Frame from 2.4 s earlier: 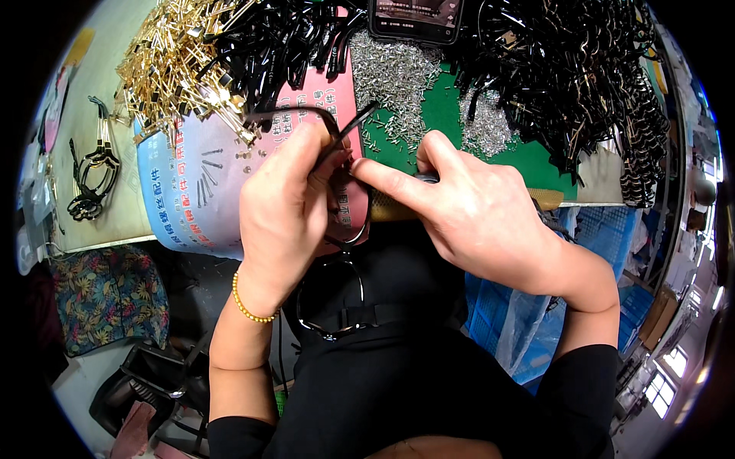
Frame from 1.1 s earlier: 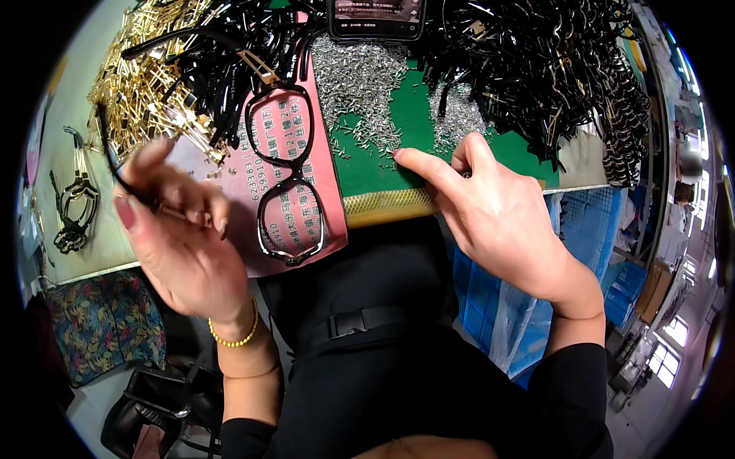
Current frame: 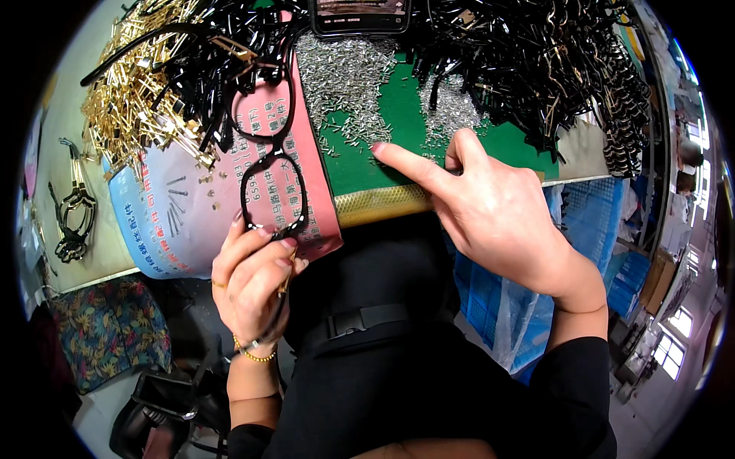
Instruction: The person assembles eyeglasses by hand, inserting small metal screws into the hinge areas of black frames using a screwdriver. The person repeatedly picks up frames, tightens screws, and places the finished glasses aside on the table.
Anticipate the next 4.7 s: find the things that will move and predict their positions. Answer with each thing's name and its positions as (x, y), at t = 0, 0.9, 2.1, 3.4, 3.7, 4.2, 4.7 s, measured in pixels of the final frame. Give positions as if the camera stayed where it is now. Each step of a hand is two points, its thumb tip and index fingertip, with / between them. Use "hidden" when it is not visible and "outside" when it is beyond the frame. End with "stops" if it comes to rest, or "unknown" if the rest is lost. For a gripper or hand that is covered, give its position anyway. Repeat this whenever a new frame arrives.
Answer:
electric screwdriver: (455, 172) (500, 200) (394, 199) (570, 157) (557, 103) (508, 105) (517, 215)
black eyeglass frame: (271, 154) (269, 140) (236, 192) hidden hidden hidden hidden
black and gold temple arm: (271, 324) (235, 270) hidden hidden hidden hidden hidden
gold metal hinge piece: hidden hidden hidden (281, 175) (297, 187) (353, 175) (395, 203)
left hand: (306, 254)/(283, 263) (276, 241)/(272, 232) (276, 277)/(253, 273) (276, 198)/(281, 183) (301, 206)/(302, 188) (347, 199)/(350, 172) (391, 217)/(407, 182)
right hand: (445, 191)/(395, 153) (384, 232)/(315, 211) (374, 227)/(350, 175) (469, 112)/(469, 102) (457, 84)/(460, 75) (511, 112)/(518, 101) (475, 221)/(457, 205)

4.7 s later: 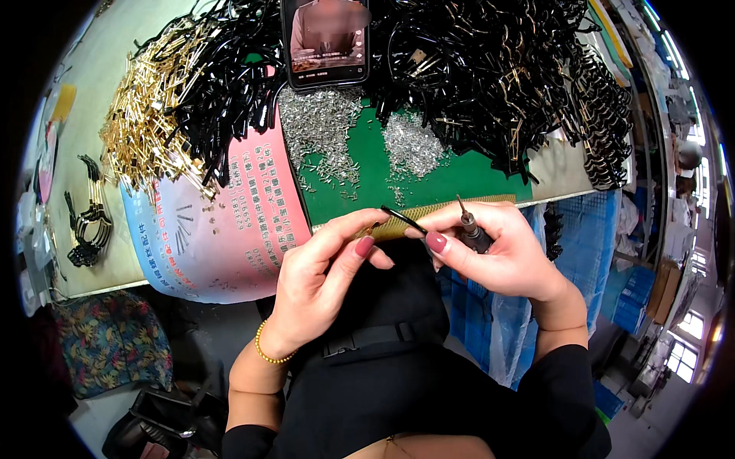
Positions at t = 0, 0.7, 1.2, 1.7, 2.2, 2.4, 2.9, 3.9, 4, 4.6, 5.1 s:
electric screwdriver: (475, 235) (449, 281) (438, 207) (451, 204) (448, 203) (438, 209) (455, 281) (234, 119) (242, 125) (310, 154) (441, 225)
black and gold temple arm: (404, 220) (385, 262) (329, 188) (353, 178) (332, 177) (346, 168) (365, 171) (198, 171) (194, 185) (130, 226) (244, 249)
black and gold temple arm: hidden hidden hidden hidden hidden hidden hidden (227, 159) (224, 156) (241, 164) (389, 217)
gold metal hinge piece: (365, 231) (362, 267) (318, 227) (350, 222) (329, 219) (336, 209) (348, 209) hidden hidden hidden hidden
left hand: (361, 243)/(376, 212) (342, 278)/(373, 245) (325, 236)/(321, 210) (353, 228)/(346, 199) (332, 226)/(336, 205) (341, 221)/(352, 212) (346, 224)/(345, 199) (207, 180)/(187, 187) (204, 195)/(186, 199) (149, 189)/(152, 182) (242, 216)/(235, 213)
right hand: (434, 243)/(418, 230) (433, 275)/(411, 254) (447, 222)/(430, 190) (443, 216)/(413, 187) (443, 215)/(409, 186) (433, 219)/(398, 188) (398, 234)/(375, 206) (242, 137)/(250, 116) (249, 144)/(264, 122) (292, 178)/(282, 143) (392, 244)/(374, 227)

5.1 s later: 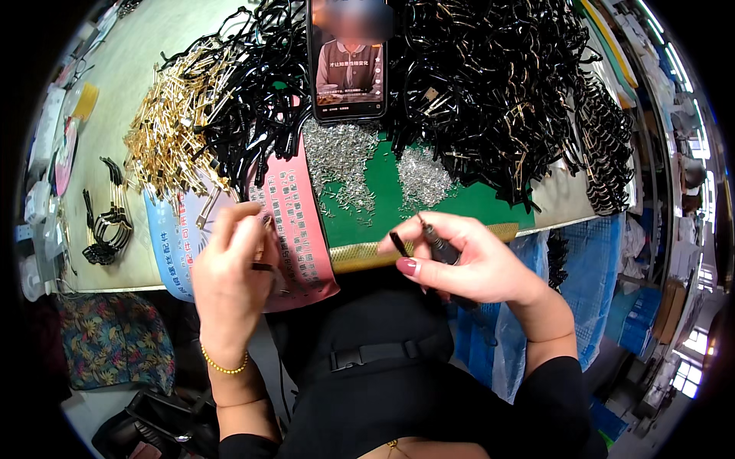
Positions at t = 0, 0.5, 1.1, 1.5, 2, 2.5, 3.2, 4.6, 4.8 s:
electric screwdriver: (446, 252) (442, 272) (442, 288) (464, 244) (446, 235) (434, 231) (462, 312) (411, 269) (433, 238)
black eyeglass frame: hidden hidden hidden hidden hidden hidden hidden (297, 248) (312, 252)
black and gold temple arm: (262, 267) (276, 309) (330, 356) (338, 331) (290, 284) (292, 282) (351, 317) (267, 298) (304, 281)
black and gold temple arm: (399, 244) (377, 259) (388, 294) (377, 258) (331, 202) (346, 192) (362, 207) (266, 183) (332, 183)
left hand: (261, 236)/(255, 233) (342, 278)/(341, 259) (338, 307)/(353, 282) (344, 288)/(351, 270) (338, 254)/(344, 241) (341, 250)/(348, 230) (343, 252)/(344, 226) (281, 228)/(286, 207) (315, 229)/(322, 217)
right hand: (400, 269)/(385, 253) (396, 298)/(381, 281) (406, 308)/(393, 288) (440, 258)/(437, 224) (446, 243)/(415, 221) (444, 241)/(410, 215) (394, 271)/(379, 241) (393, 282)/(388, 251) (426, 254)/(392, 224)

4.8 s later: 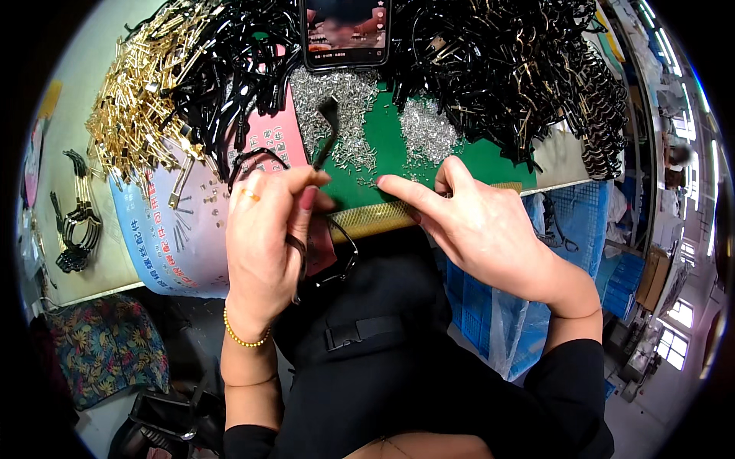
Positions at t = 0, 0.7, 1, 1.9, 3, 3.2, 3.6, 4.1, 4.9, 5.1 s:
electric screwdriver: (442, 197) (430, 183) (431, 181) (383, 202) (376, 197) (479, 183) (419, 174) (441, 182) (480, 214) (479, 215)
black eyeglass frame: (308, 220) (295, 216) (297, 215) (318, 275) (320, 274) (318, 274) (276, 190) (267, 190) (266, 169) (264, 170)
black and gold temple arm: (301, 255) (141, 225) (160, 175) (238, 190) (255, 186) (269, 172) (172, 116) (147, 249) (250, 323) (251, 322)
black and gold temple arm: (328, 138) (125, 162) (144, 134) (239, 154) (259, 151) (269, 129) (190, 61) (182, 65) (169, 60) (163, 62)
left hand: (309, 192)/(317, 178) (190, 172)/(198, 151) (215, 153)/(213, 134) (280, 193)/(290, 178) (287, 188)/(292, 177) (291, 182)/(294, 171) (220, 122)/(214, 89) (171, 242)/(166, 215) (290, 263)/(277, 267) (296, 265)/(279, 261)
right hand: (433, 215)/(396, 183) (431, 203)/(382, 170) (418, 197)/(380, 169) (393, 224)/(334, 207) (377, 210)/(326, 194) (357, 203)/(328, 169) (422, 185)/(404, 156) (423, 197)/(391, 166) (381, 247)/(311, 227) (381, 248)/(311, 229)

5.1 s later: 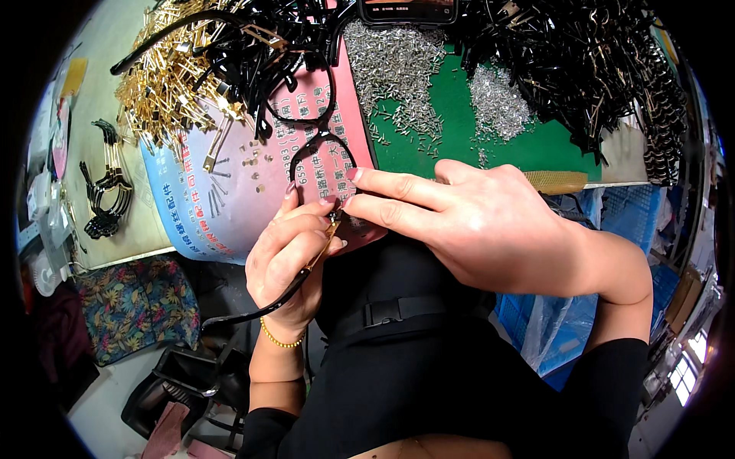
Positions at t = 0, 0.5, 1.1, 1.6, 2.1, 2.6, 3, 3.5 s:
electric screwdriver: (549, 203) (548, 201) (545, 199) (544, 197) (545, 182) (539, 172) (532, 170) (476, 186)
black eyeglass frame: (314, 131) (314, 132) (314, 134) (313, 133) (316, 111) (317, 113) (319, 111) (178, 233)
black and gold temple arm: (287, 295) (288, 301) (279, 254) (301, 288) (295, 280) (292, 276) (307, 281) hidden
black and gold temple arm: (195, 17) (192, 21) (201, 45) (185, 38) (185, 20) (186, 18) (187, 21) hidden
left hand: (344, 236)/(324, 231) (342, 236)/(325, 230) (327, 238)/(319, 231) (339, 236)/(326, 231) (340, 221)/(322, 214) (346, 228)/(328, 215) (352, 223)/(328, 214) (189, 221)/(167, 206)
right hand: (438, 225)/(364, 198) (435, 225)/(364, 198) (439, 229)/(364, 204) (435, 225)/(367, 204) (422, 213)/(360, 188) (409, 202)/(364, 182) (396, 200)/(369, 174) (454, 190)/(432, 178)

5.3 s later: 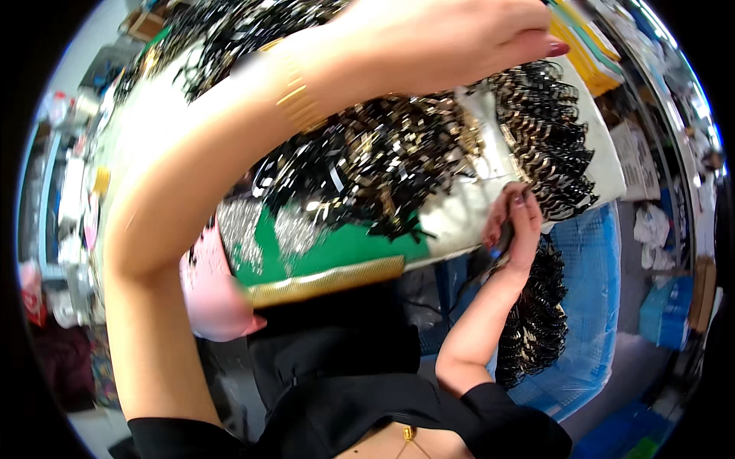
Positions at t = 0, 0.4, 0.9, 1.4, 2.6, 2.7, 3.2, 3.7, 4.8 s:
electric screwdriver: (503, 239) (436, 241) (408, 212) (399, 303) (335, 283) (334, 281) (333, 279) (304, 299) (294, 338)
black and gold temple arm: hidden hidden hidden hidden (237, 282) (232, 275) (268, 248) (263, 251) (274, 247)
left hand: (538, 48)/(515, 33) (146, 305)/(160, 293) (169, 265)/(169, 265) (185, 301)/(184, 293) (234, 313)/(237, 297) (236, 307)/(238, 288) (264, 286)/(265, 264) (257, 293)/(265, 280) (268, 293)/(263, 272)
right hand: (517, 196)/(505, 193) (405, 238)/(421, 221) (389, 209)/(414, 210) (362, 290)/(368, 270) (334, 293)/(324, 268) (338, 287)/(315, 265) (338, 285)/(309, 263) (296, 300)/(279, 277) (264, 302)/(270, 278)

